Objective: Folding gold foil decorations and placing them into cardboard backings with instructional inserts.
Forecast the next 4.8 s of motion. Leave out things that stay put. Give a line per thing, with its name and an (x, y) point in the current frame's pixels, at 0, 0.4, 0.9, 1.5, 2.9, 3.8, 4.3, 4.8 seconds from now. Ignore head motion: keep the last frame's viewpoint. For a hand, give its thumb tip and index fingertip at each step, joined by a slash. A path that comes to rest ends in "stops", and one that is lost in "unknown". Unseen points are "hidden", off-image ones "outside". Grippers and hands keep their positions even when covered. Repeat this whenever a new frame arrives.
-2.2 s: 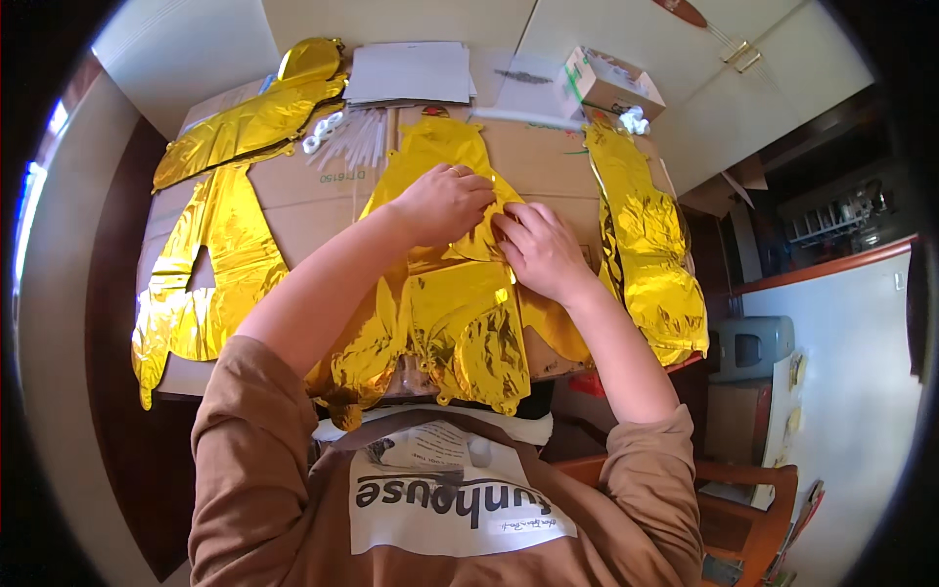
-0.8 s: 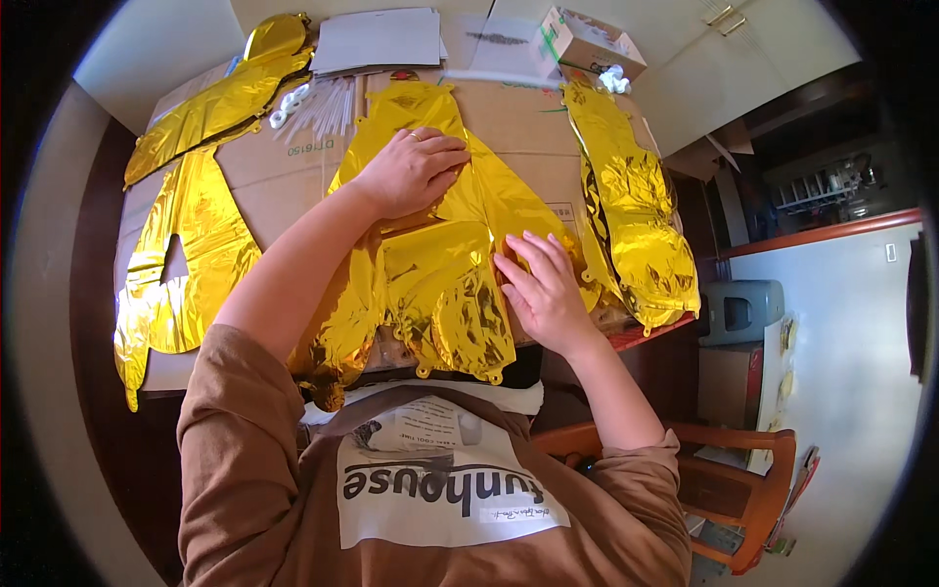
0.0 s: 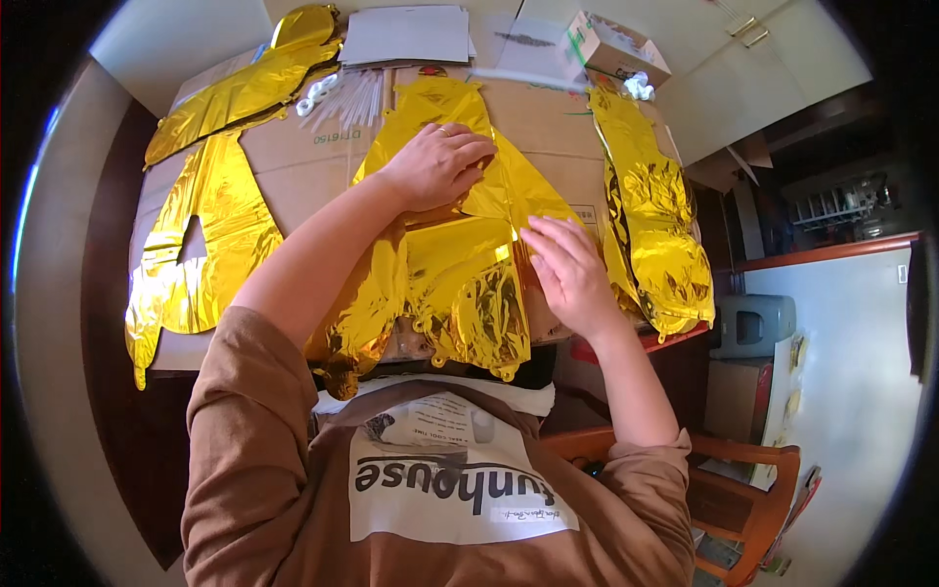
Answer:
right hand: (529, 263)/(523, 232) (453, 309)/(448, 283) (509, 357)/(504, 290) (545, 334)/(552, 333) (523, 317)/(524, 287) (523, 314)/(521, 277) (522, 307)/(520, 269) (515, 316)/(515, 274)

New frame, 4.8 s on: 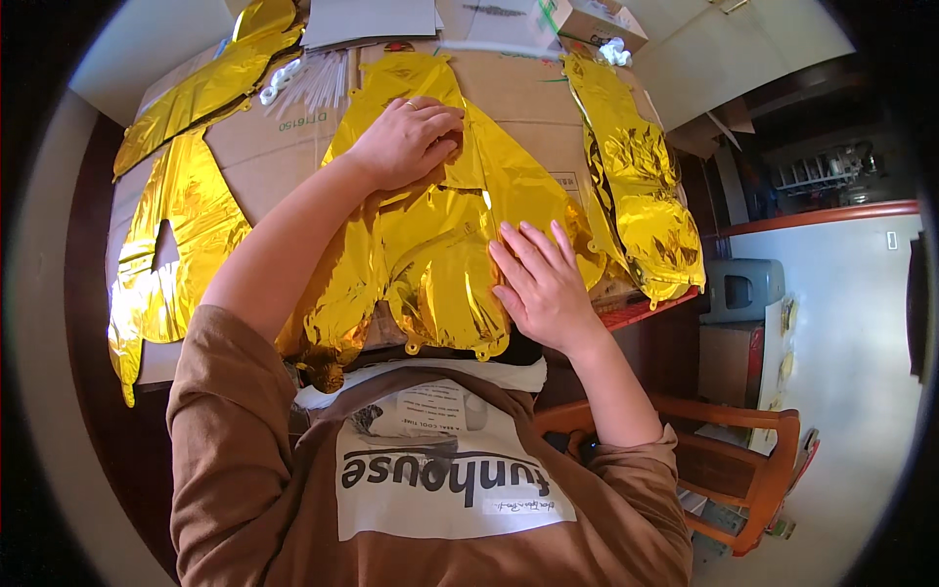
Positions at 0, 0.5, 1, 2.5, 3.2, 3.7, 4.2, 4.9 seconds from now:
left hand: (449, 143)/(456, 125) (453, 159)/(445, 147) (465, 250)/(486, 236) (471, 245)/(487, 234) (349, 230)/(352, 194) (348, 227)/(355, 191) (347, 219)/(350, 185) (460, 249)/(467, 180)
right hand: (499, 290)/(496, 247) (501, 291)/(496, 245) (497, 294)/(496, 250) (511, 325)/(496, 305) stops

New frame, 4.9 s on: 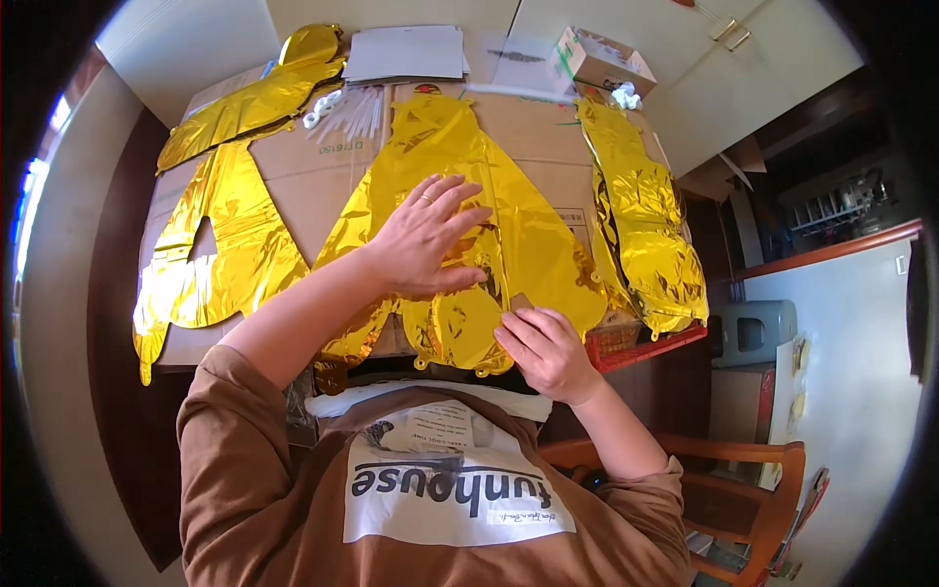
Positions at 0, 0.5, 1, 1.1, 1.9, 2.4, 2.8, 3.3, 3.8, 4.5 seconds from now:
left hand: (475, 273)/(484, 211) (467, 277)/(478, 219) (470, 278)/(482, 218) (468, 278)/(481, 218) (434, 264)/(455, 208) (427, 263)/(453, 212) (434, 176)/(450, 154) (484, 180)/(484, 158) (484, 186)/(483, 159) (459, 135)/(453, 115)
right hand: (516, 350)/(503, 330) (581, 319)/(606, 330) (566, 311)/(578, 316) (551, 309)/(565, 315) (494, 249)/(491, 217) (493, 254)/(492, 221) (492, 257)/(492, 224) (491, 259)/(491, 224) (515, 344)/(509, 310) (489, 291)/(485, 266)

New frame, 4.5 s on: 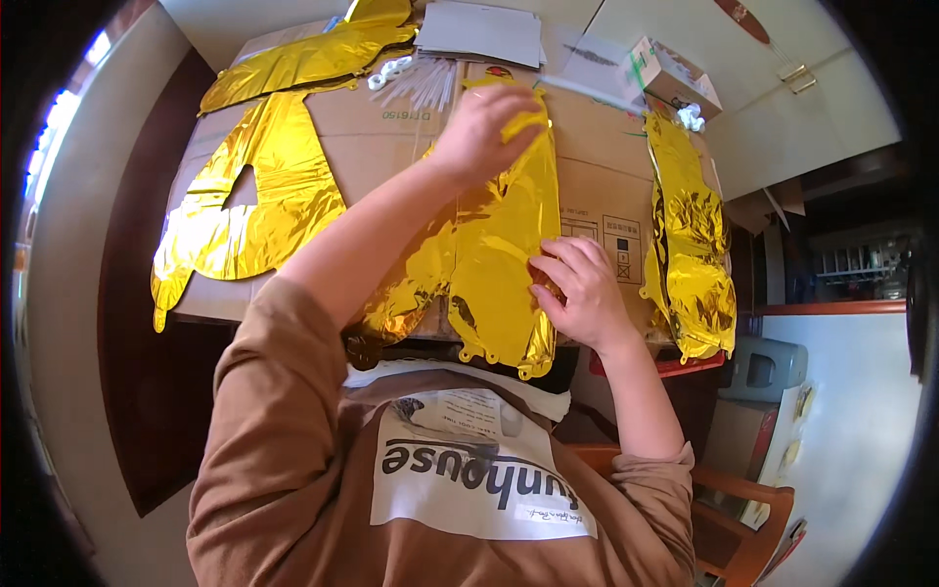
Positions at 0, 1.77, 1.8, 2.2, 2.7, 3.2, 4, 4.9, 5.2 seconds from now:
left hand: (538, 127)/(535, 105) (466, 241)/(479, 190) (467, 242)/(479, 191) (470, 245)/(480, 193) (458, 234)/(484, 195) (457, 190)/(461, 167) (454, 173)/(458, 143) (495, 230)/(513, 187) (493, 220)/(510, 171)
right hand: (539, 289)/(540, 263) (550, 254)/(547, 225) (550, 254)/(548, 225) (553, 249)/(552, 223) (468, 282)/(463, 246) (475, 286)/(455, 255) (467, 312)/(450, 270) (505, 53)/(508, 38) (535, 49)/(534, 49)

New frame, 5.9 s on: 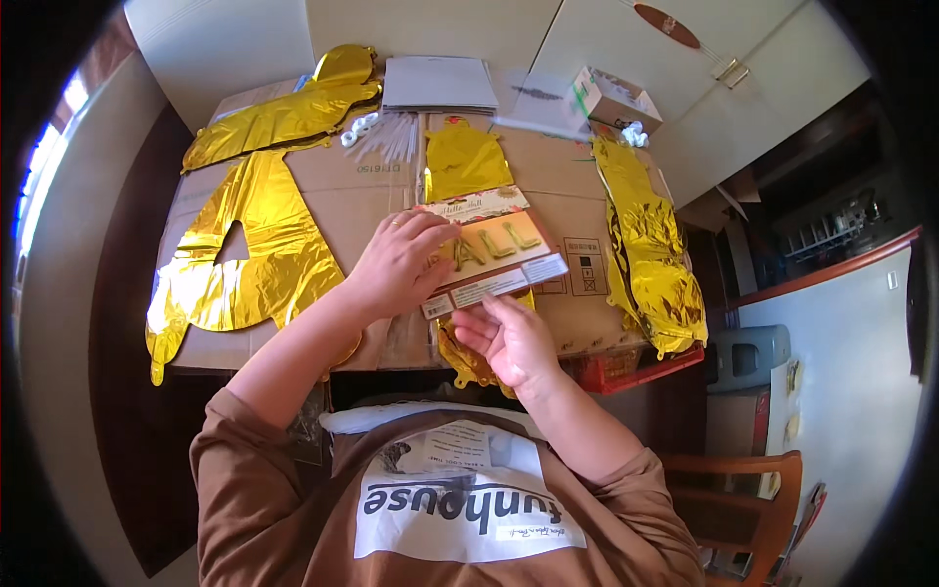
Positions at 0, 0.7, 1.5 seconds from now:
left hand: (444, 262)/(455, 229) (445, 250)/(458, 229) (456, 310)/(465, 272)
right hand: (489, 294)/(477, 291) (525, 301)/(531, 275) (550, 331)/(560, 340)

